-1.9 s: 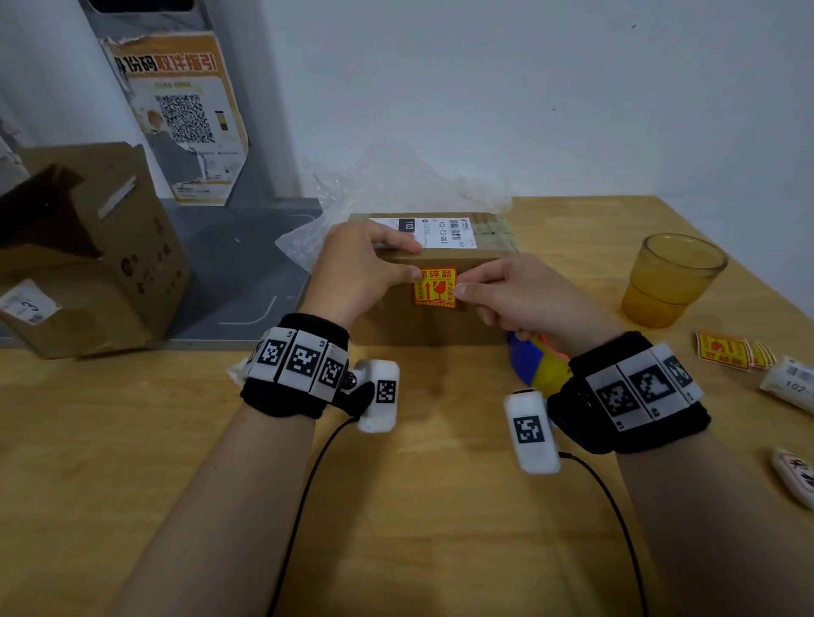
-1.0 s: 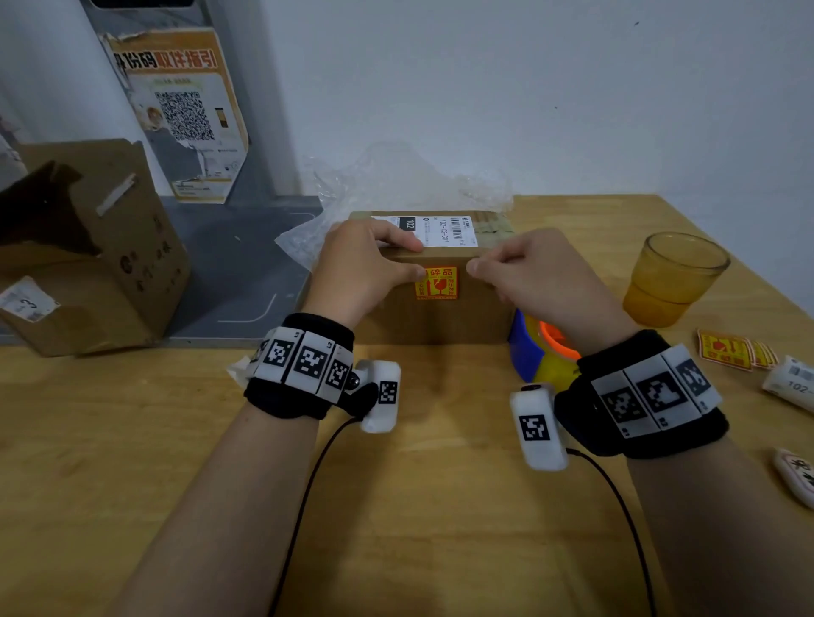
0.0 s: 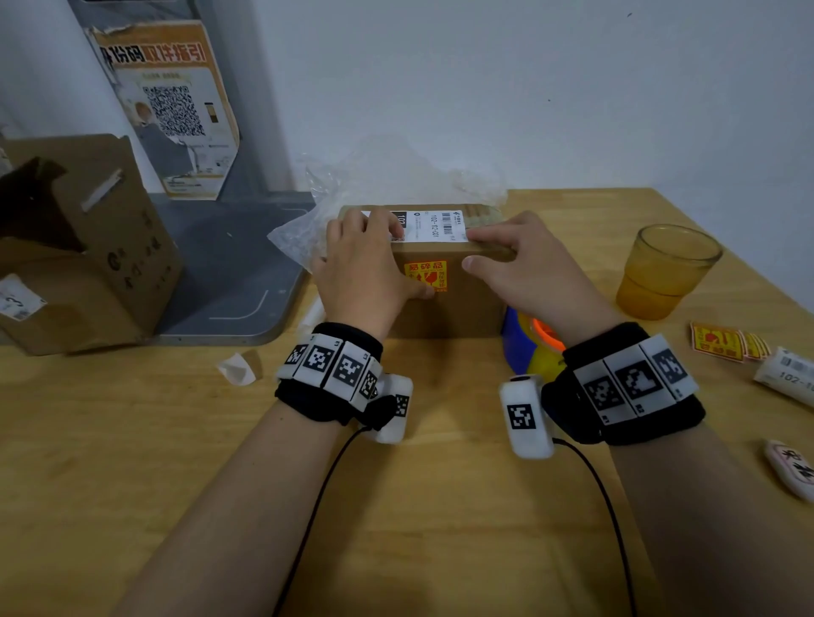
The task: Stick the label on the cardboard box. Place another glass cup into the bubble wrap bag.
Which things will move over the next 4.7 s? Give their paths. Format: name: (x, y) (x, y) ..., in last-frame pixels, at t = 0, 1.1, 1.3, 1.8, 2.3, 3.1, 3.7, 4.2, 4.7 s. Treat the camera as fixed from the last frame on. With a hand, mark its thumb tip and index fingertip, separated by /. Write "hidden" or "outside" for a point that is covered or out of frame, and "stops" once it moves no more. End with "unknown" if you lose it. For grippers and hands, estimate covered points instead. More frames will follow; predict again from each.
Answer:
yellow and red fragile sticker: (426, 275) (459, 214) (524, 196) (551, 201) stops
sealed cardboard box: (426, 265) (451, 165) (514, 156) (532, 196) (543, 188) stops
amber glass cup: (666, 272) (666, 272) (666, 272) (666, 272) (666, 272) (669, 251) (587, 179) (421, 261) (422, 297)
bubble wrap sheet: (328, 216) (328, 216) (328, 216) (328, 216) (328, 216) (387, 229) (330, 233) (349, 333) (357, 340)
left hand: (437, 286)/(400, 234) (370, 169)/(363, 154) (437, 169)/(433, 156) (497, 195)/(503, 193) (354, 249)/(336, 232) (350, 226)/(347, 211) (261, 224)/(236, 209) (237, 357)/(299, 320) (268, 246)/(273, 232)
right hand: (462, 253)/(465, 230) (517, 177)/(540, 147) (564, 129)/(601, 126) (548, 166)/(562, 179) (496, 209)/(490, 221) (604, 276)/(619, 285) (614, 176)/(578, 200) (454, 198)/(451, 239) (424, 228)/(428, 260)

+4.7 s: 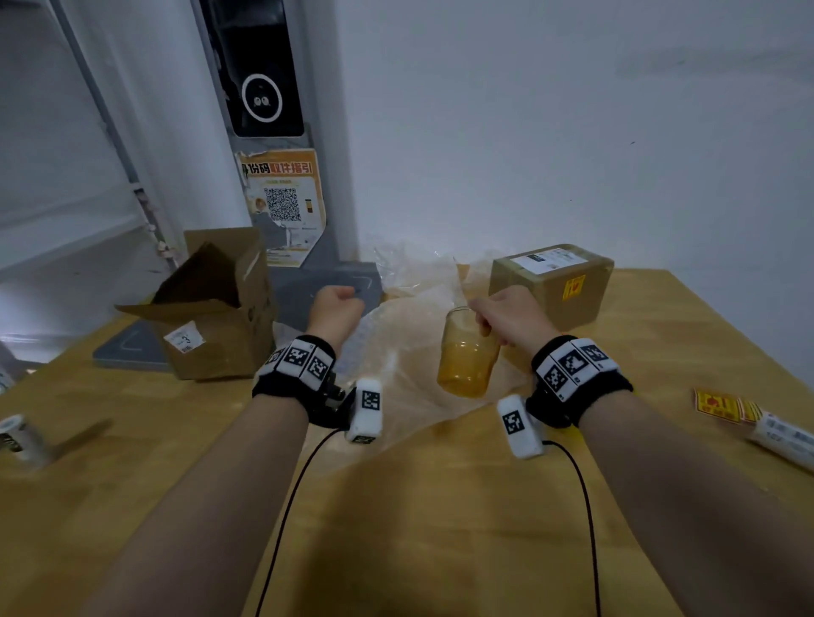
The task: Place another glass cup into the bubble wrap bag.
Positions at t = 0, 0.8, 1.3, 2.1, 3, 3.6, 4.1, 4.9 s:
amber glass cup: (468, 352) (481, 303) (484, 291) (445, 334) (398, 317) (442, 286) (465, 301) (447, 383)
clear bubble wrap bag: (413, 270) (434, 259) (423, 216) (453, 307) (395, 284) (427, 255) (464, 236) (439, 365)
left hand: (359, 309)/(362, 299) (404, 265)/(405, 270) (359, 241)/(361, 233) (383, 322)/(377, 295) (391, 295)/(409, 306) (365, 262)/(378, 279) (358, 226)/(368, 238) (351, 336)/(357, 318)
right hand: (474, 303)/(477, 326) (478, 280)/(482, 295) (494, 258)/(497, 277) (438, 283)/(451, 312) (452, 271)/(470, 294) (503, 222)/(482, 234) (538, 243)/(521, 251) (501, 329)/(498, 330)

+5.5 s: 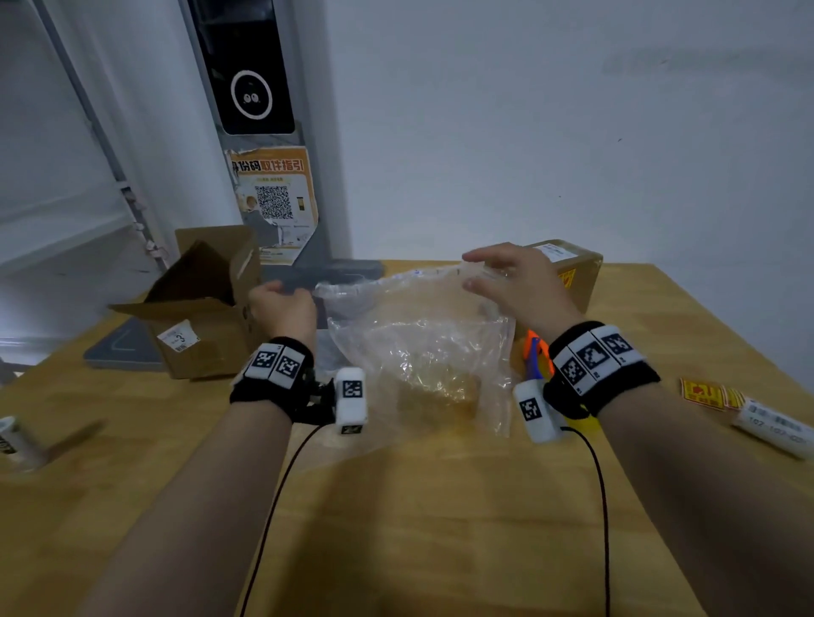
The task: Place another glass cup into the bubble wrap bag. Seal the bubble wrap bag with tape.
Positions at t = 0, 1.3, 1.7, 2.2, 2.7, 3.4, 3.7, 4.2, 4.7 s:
amber glass cup: (438, 397) hidden hidden (427, 364) (434, 311) (474, 288) (481, 286) (458, 317) (449, 346)
clear bubble wrap bag: (420, 350) (427, 357) (422, 365) (404, 343) (426, 281) (486, 261) (488, 268) (464, 313) (458, 347)
blue and orange tape dispenser: (538, 360) (538, 360) (538, 360) (538, 360) (538, 360) (538, 360) (538, 360) (586, 391) (589, 366)
left hand: (303, 298)/(291, 282) (387, 341)/(402, 329) (416, 331)/(430, 328) (414, 355)/(424, 357) (438, 308)/(429, 312) (478, 290)/(489, 306) (476, 286)/(492, 313) (449, 312)/(462, 338) (441, 342)/(454, 367)
right hand: (462, 282)/(463, 253) (433, 342)/(433, 366) (426, 392)/(419, 368) (426, 374)/(449, 342) (431, 330)/(439, 321) (472, 283)/(466, 290) (487, 285)/(476, 302) (530, 360)/(569, 363) (546, 341)/(573, 350)

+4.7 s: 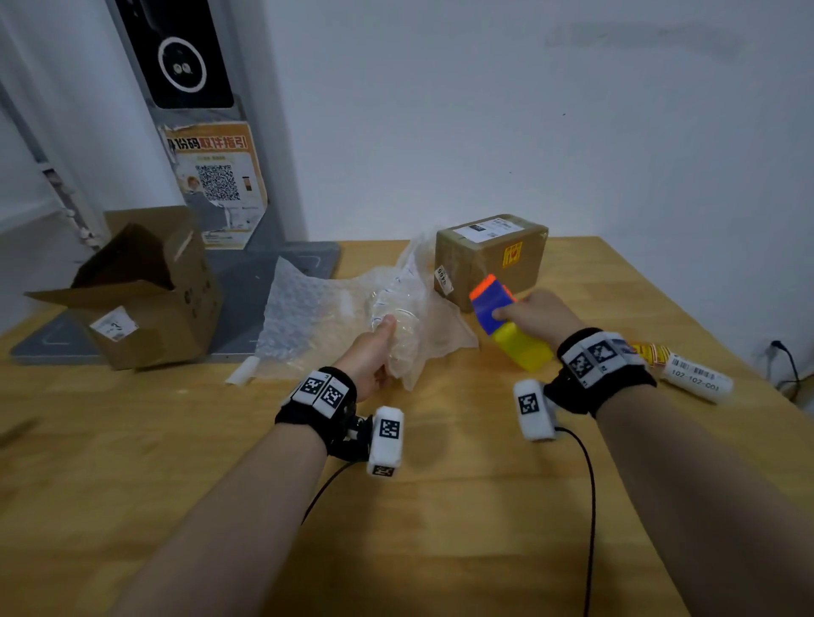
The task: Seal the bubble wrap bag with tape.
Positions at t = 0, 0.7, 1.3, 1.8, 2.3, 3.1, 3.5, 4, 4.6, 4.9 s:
amber glass cup: (399, 321) hidden hidden hidden hidden hidden hidden (435, 324) stops
clear bubble wrap bag: (402, 318) (410, 354) stops
blue and orange tape dispenser: (511, 324) (460, 321) (455, 315) (433, 310) (428, 307) (443, 308) (468, 313) (533, 328) (518, 340) (521, 342)
left hand: (391, 316)/(406, 341) (405, 321)/(382, 351) (375, 338)/(381, 331) (363, 308)/(380, 323) (381, 314)/(386, 320) (394, 335)/(403, 334) (393, 327)/(406, 333) (397, 351)/(403, 361) (412, 343)/(395, 353) (411, 336)/(411, 330)
right hand: (492, 310)/(516, 318) (493, 301)/(477, 303) (483, 297)/(471, 295) (463, 289)/(464, 293) (458, 288)/(455, 294) (446, 275)/(462, 291) (465, 281)/(485, 291) (516, 297)/(538, 304) (515, 313)/(537, 320) (517, 313)/(541, 320)

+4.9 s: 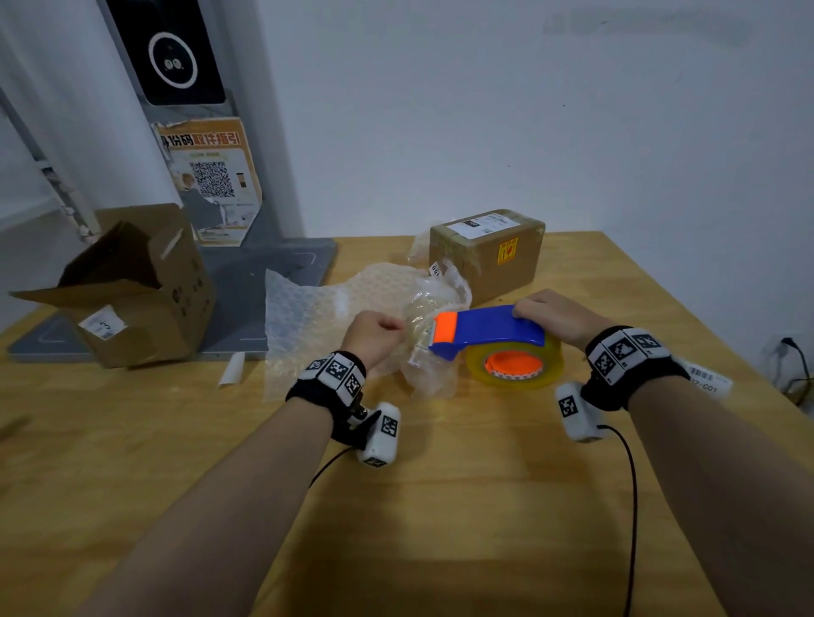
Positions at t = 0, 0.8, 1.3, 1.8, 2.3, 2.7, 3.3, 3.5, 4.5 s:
amber glass cup: (426, 321) (417, 317) (412, 315) (410, 314) (408, 313) (375, 319) (359, 323) (351, 306) (364, 273)
clear bubble wrap bag: (430, 328) (427, 323) (412, 324) (431, 326) (411, 317) (378, 321) (358, 323) (350, 306) (360, 263)
blue and orange tape dispenser: (501, 343) (480, 338) (467, 345) (483, 339) (453, 346) (442, 330) (471, 293) (468, 296) (439, 303)
left hand: (401, 335)/(401, 329) (434, 355)/(423, 352) (392, 329)/(393, 331) (440, 317)/(427, 312) (419, 324)/(408, 321) (389, 319)/(391, 312) (338, 318)/(376, 316) (330, 280)/(379, 293) (367, 316)/(352, 249)
right hand: (508, 312)/(531, 320) (475, 304)/(492, 335) (457, 309)/(481, 340) (476, 307)/(490, 331) (454, 329)/(473, 337) (451, 303)/(451, 310) (489, 256)/(486, 277) (484, 262)/(495, 288) (455, 271)/(444, 288)

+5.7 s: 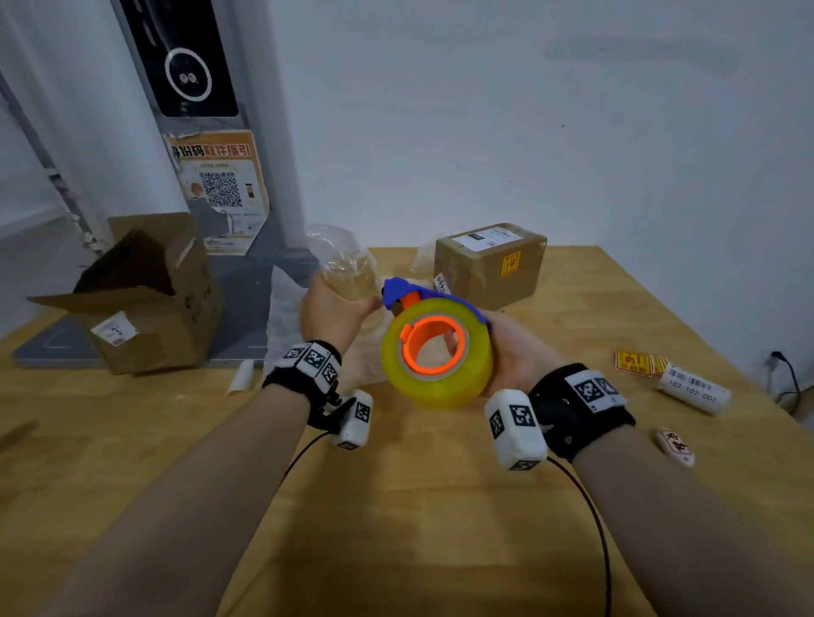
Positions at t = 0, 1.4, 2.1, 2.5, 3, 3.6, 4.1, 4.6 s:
amber glass cup: (347, 274) (395, 328) (364, 282) (371, 275) (376, 281) (369, 299) (362, 275) (349, 274)
clear bubble wrap bag: (343, 265) (404, 324) (364, 274) (363, 287) (372, 296) (363, 311) (360, 280) (347, 278)
blue and orange tape dispenser: (435, 346) (452, 368) (445, 318) (467, 321) (463, 321) (436, 318) (432, 314) (459, 329)
left hand: (388, 293)/(343, 281) (390, 360)/(385, 310) (373, 306)/(355, 314) (358, 281)/(356, 308) (361, 301)/(381, 303) (368, 295)/(382, 319) (363, 294)/(360, 307) (349, 284)/(353, 293)
right hand: (451, 312)/(444, 329) (446, 322)/(446, 341) (447, 281)/(460, 315) (470, 294)/(482, 322) (464, 291)/(476, 324) (442, 297)/(449, 321) (436, 291)/(444, 317) (461, 304)/(468, 331)

